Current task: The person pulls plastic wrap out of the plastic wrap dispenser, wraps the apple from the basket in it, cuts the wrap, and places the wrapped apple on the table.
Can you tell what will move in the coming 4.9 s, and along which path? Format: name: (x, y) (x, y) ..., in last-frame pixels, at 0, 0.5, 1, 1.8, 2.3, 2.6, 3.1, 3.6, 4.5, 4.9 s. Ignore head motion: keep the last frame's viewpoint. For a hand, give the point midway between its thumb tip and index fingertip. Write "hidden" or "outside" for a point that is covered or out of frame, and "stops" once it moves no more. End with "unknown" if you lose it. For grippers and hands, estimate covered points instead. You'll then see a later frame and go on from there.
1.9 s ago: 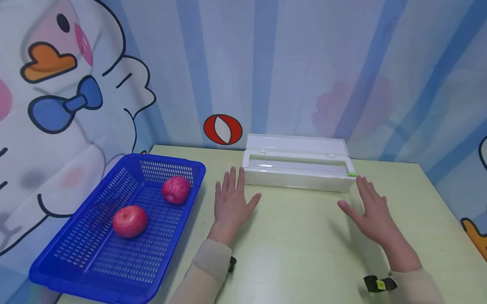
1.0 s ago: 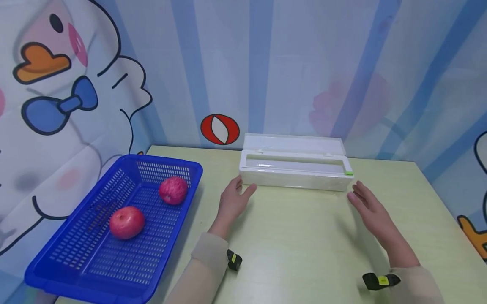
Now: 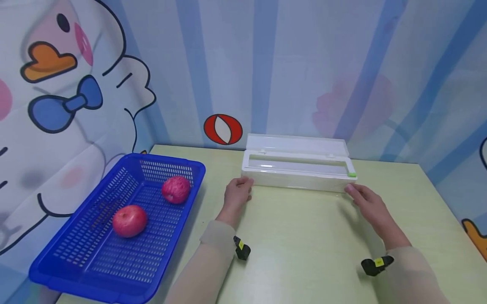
clear plastic wrap sheet: (298, 180) (298, 180) (298, 181) (300, 181) (300, 177) (302, 172) (302, 166) (305, 158) (310, 145) (310, 138)
left hand: (250, 177) (252, 179) (251, 180) (260, 175) (259, 168) (259, 161) (260, 150) (261, 140) (261, 117) (260, 106)
right hand: (340, 184) (333, 183) (333, 182) (332, 183) (337, 178) (339, 173) (341, 159) (343, 149) (354, 126) (361, 113)

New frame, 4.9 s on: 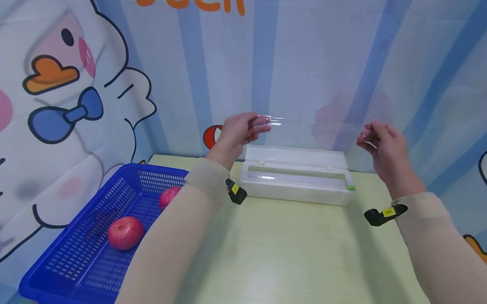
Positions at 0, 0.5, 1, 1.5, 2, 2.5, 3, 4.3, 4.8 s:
clear plastic wrap sheet: (309, 149) (312, 140) (315, 137) (315, 154) (316, 183) (309, 222) (303, 244) stops
left hand: (259, 118) (259, 104) (259, 98) (257, 123) (251, 168) (250, 219) (243, 258) (238, 288) (239, 271)
right hand: (359, 126) (370, 111) (380, 107) (388, 136) (387, 187) (378, 241) (365, 280) (355, 303) (359, 293)

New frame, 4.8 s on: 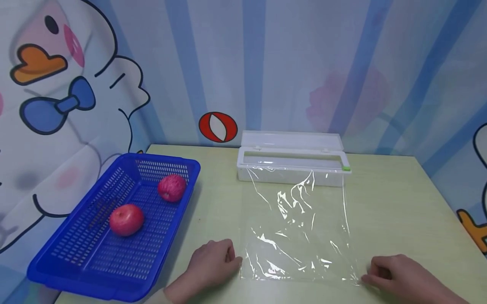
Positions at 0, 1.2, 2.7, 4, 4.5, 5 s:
left hand: (237, 252) (265, 230) (212, 176) (140, 204) (138, 209) (140, 212)
right hand: (354, 269) (320, 237) (298, 213) stops

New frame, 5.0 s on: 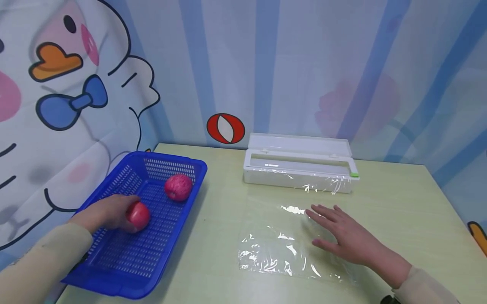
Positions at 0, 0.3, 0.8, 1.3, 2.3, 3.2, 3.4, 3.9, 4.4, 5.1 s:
smooth red apple: (138, 216) (138, 216) (141, 198) (177, 175) (274, 182) (301, 202) (303, 203) (303, 201) (299, 204) (296, 206)
left hand: (145, 210) (146, 211) (151, 195) (186, 176) (271, 185) (293, 201) (295, 202) (301, 196) (297, 198) (294, 201)
right hand: (303, 220) (304, 219) (303, 218) (299, 214) (299, 193) (295, 193) (296, 193) (301, 192) (302, 193) (298, 199)

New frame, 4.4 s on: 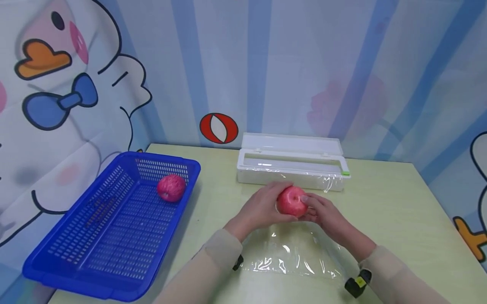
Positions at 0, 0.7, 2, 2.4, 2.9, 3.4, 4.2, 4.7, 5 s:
left hand: (290, 197) (287, 200) (280, 206) (267, 234) (254, 259) (244, 259) (241, 255) stops
right hand: (294, 192) (291, 198) (298, 207) (305, 238) (309, 270) (311, 277) (315, 265) (317, 260) (318, 257)

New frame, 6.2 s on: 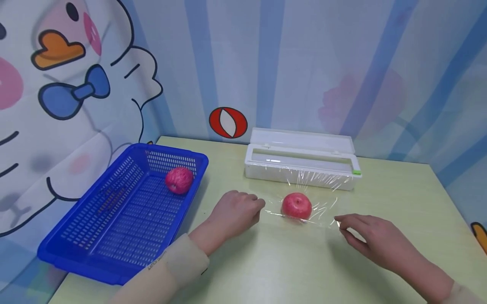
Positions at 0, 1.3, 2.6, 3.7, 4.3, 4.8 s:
clear plastic wrap sheet: (298, 203) (298, 197) (299, 195) (300, 193) stops
left hand: (256, 206) (262, 186) (293, 205) (293, 199) (295, 195) (294, 191)
right hand: (333, 225) (328, 197) (300, 202) (295, 202) (296, 198) (295, 196)

